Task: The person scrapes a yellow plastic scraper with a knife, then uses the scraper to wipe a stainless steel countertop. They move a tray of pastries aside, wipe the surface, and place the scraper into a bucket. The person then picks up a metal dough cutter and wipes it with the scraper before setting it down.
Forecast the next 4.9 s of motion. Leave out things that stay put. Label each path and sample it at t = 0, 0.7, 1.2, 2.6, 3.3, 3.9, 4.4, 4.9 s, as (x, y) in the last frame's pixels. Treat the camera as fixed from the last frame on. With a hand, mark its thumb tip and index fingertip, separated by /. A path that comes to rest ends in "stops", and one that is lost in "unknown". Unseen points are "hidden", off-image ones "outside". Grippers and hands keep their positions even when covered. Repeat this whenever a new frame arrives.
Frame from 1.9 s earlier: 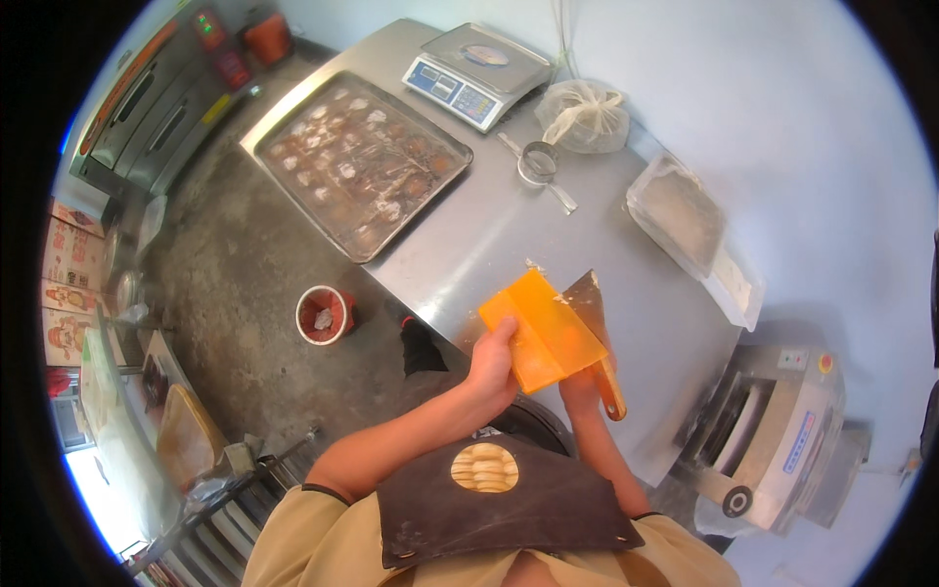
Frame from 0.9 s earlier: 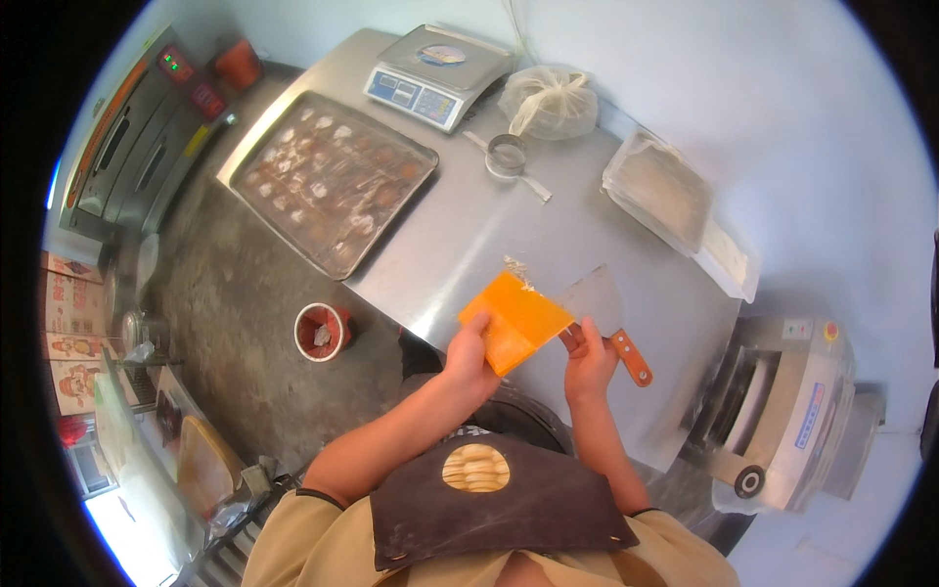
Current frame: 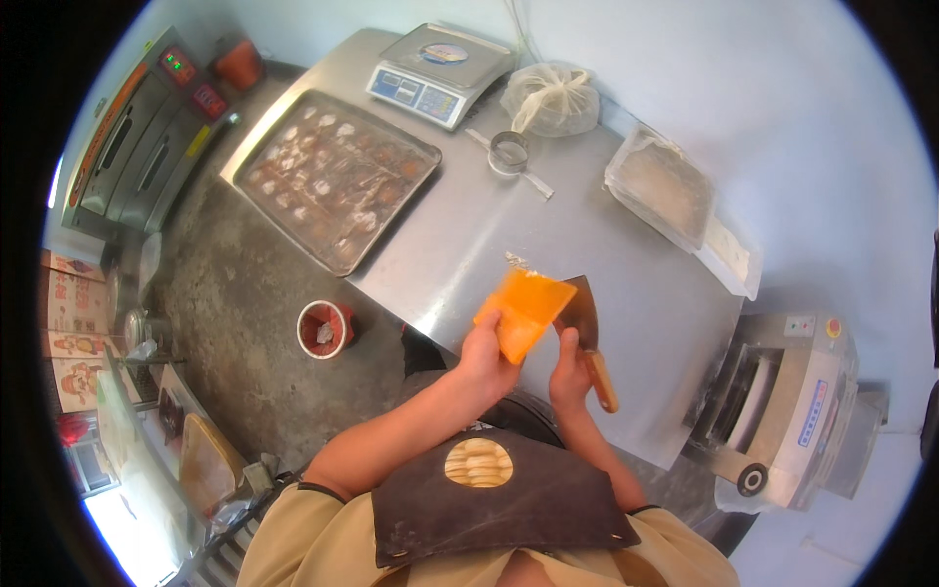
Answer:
yellow plastic scraper: (525, 311) (488, 301) (509, 314) (486, 322) (401, 319) (391, 287) (420, 228) (453, 211)
wood-handled metal putty knife: (587, 340) (608, 327) (612, 316) (570, 307) (573, 250) (517, 216) (571, 241) (568, 297)
left hand: (495, 304)/(512, 299) (462, 284)/(486, 289) (486, 296)/(498, 298) (467, 305)/(478, 305) (381, 314)/(386, 309) (379, 290)/(380, 284) (405, 228)/(410, 220) (439, 204)/(442, 202)
right hand: (565, 331)/(564, 313) (607, 319)/(590, 308) (593, 315)/(594, 297) (548, 310)/(545, 307) (578, 255)/(579, 249) (537, 232)/(531, 215) (576, 264)/(583, 243) (567, 320)/(582, 301)

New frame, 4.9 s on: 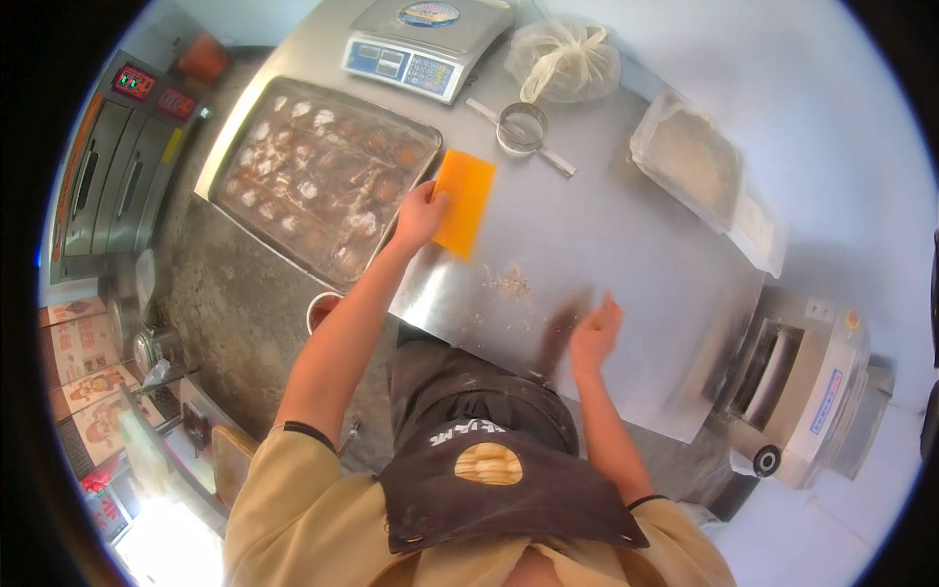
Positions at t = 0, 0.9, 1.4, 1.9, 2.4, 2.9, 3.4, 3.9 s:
yellow plastic scraper: (462, 203) (492, 228) (537, 283) (551, 289) (586, 296) (596, 301) (553, 262) (466, 147)
wood-handled metal putty knife: (603, 310) (580, 326) (668, 365) (668, 365) (668, 365) (668, 365) (668, 365) hidden
metal baking tray: (324, 179) (324, 179) (324, 179) (324, 179) (316, 172) (316, 188) (213, 185) (140, 257)
left hand: (446, 197)/(449, 192) (480, 241)/(478, 235) (531, 290)/(528, 283) (566, 319)/(555, 310) (340, 264)/(323, 279) (316, 281)/(323, 280) (200, 306)/(209, 298) (165, 382)/(170, 371)
right hand: (595, 314)/(610, 293) (573, 324)/(587, 303) (645, 341)/(648, 345) (562, 327)/(559, 291) (589, 315)/(594, 301) (594, 313)/(602, 308) (565, 287)/(568, 264) (476, 169)/(479, 147)

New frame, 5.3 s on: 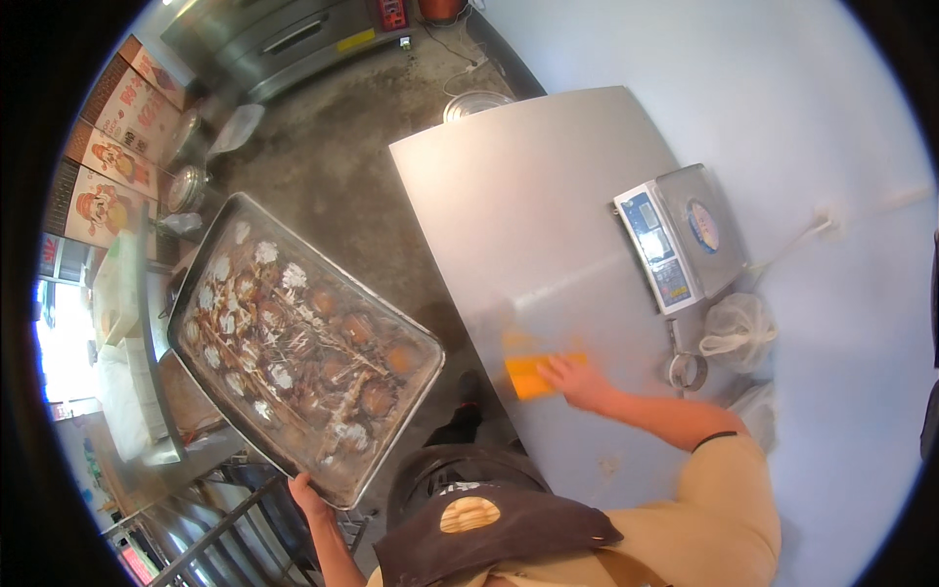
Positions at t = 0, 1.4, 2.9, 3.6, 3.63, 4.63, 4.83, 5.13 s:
yellow plastic scraper: (543, 374) (556, 429) (470, 235) (548, 476) (555, 481) (521, 573) (500, 567) (466, 539)
metal baking tray: (304, 346) (299, 353) (307, 357) (305, 359) (304, 357) (326, 319) (316, 325) (309, 347)
left hand: (308, 474)/(303, 454) (308, 472)/(304, 453) (304, 463)/(302, 446) (303, 424)/(308, 409) (303, 421)/(308, 406) (304, 380)/(309, 377) (302, 387)/(305, 386) (296, 403)/(304, 405)
right hand: (565, 381)/(541, 367) (580, 432)/(550, 424) (486, 256)/(487, 242) (567, 494)/(562, 475) (569, 499)/(569, 481) (501, 573)/(522, 567) (486, 571)/(510, 566) (449, 544)/(473, 537)

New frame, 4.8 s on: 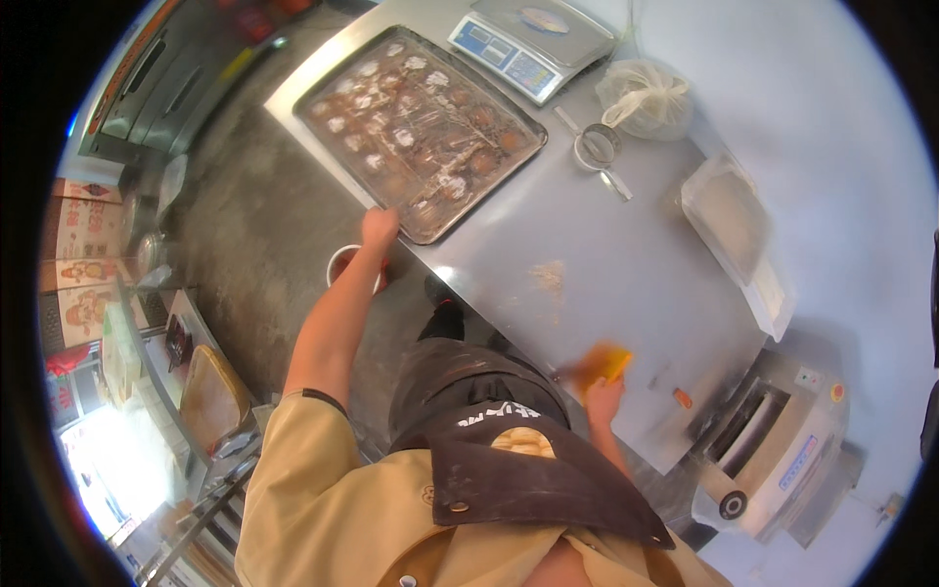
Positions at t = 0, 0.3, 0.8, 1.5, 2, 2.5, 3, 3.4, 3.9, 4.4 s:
yellow plastic scraper: (613, 368) (572, 322) (631, 255) (564, 287) (613, 360) (640, 329) (638, 321) (575, 271) (534, 288) (558, 268)
metal baking tray: (420, 131) (507, 137) stops
red-lined bucket with white rim: (351, 269) (351, 269) (351, 269) (351, 269) (351, 269) (351, 269) (375, 286) (417, 325) (482, 346) (565, 379)
left hand: (390, 210)/(387, 221) (389, 214)/(391, 227) (396, 422)/(395, 424) (386, 383)/(387, 385) (388, 361)/(391, 366) (377, 308)/(383, 312) (392, 323)/(396, 326) (420, 363)/(422, 361) (449, 371)/(447, 366) (524, 379)/(505, 372)
right hand: (602, 377)/(621, 366) (558, 335)/(577, 319) (629, 272)/(637, 257) (580, 311)/(578, 280) (610, 374)/(627, 361) (629, 339)/(641, 329) (629, 335)/(640, 320) (588, 299)/(590, 269) (561, 300)/(543, 275) (587, 273)/(566, 257)

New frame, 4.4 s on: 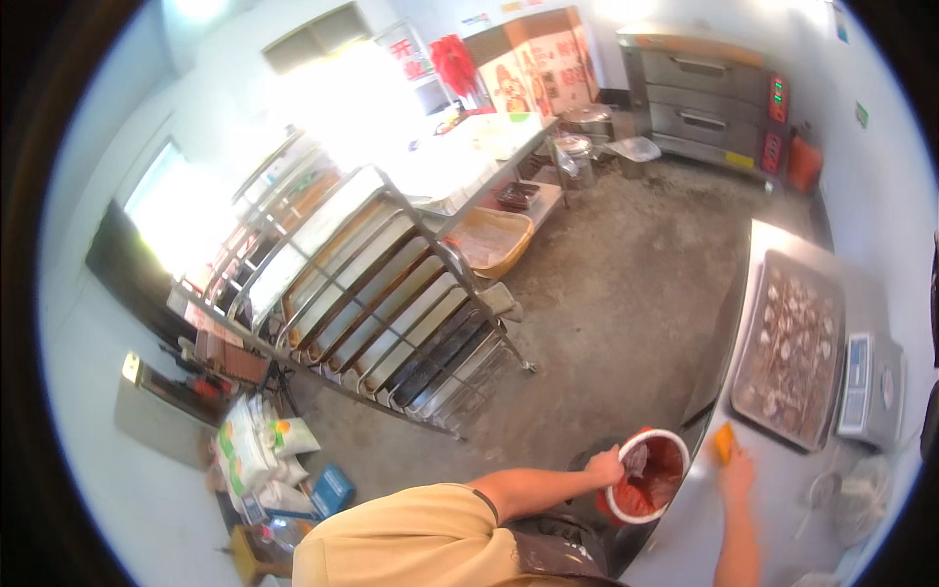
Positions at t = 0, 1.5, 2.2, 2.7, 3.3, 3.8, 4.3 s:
yellow plastic scraper: (723, 443) (678, 499) (663, 513) (736, 542) outside (658, 549) (657, 537)
red-lined bucket with white rim: (646, 475) (660, 503) (648, 525) (643, 532) (640, 539) stops
left hand: (617, 463)/(615, 448) (621, 479)/(624, 468) (607, 496)/(609, 486) (603, 499)/(605, 489) stops
right hand: (730, 469)/(735, 444) (668, 522)/(681, 507) (649, 531)/(659, 525) (721, 555)/(728, 552) outside (640, 562)/(652, 560) (644, 560)/(654, 557)

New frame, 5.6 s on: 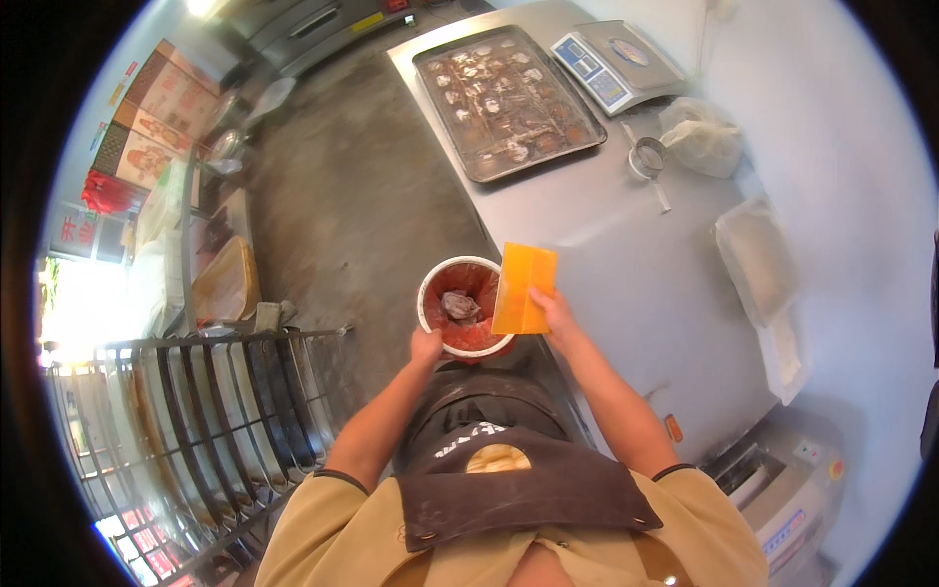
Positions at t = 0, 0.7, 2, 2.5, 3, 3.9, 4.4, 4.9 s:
yellow plastic scraper: (524, 289) (504, 356) outside outside outside outside outside outside
red-lined bucket with white rim: (465, 307) (452, 331) (488, 519) outside outside outside outside outside
left hand: (437, 329)/(434, 323) (421, 371)/(416, 359) (471, 502)/(477, 493) outside outside outside outside outside
right hand: (531, 287)/(524, 281) (519, 361)/(522, 349) outside outside outside outside outside outside

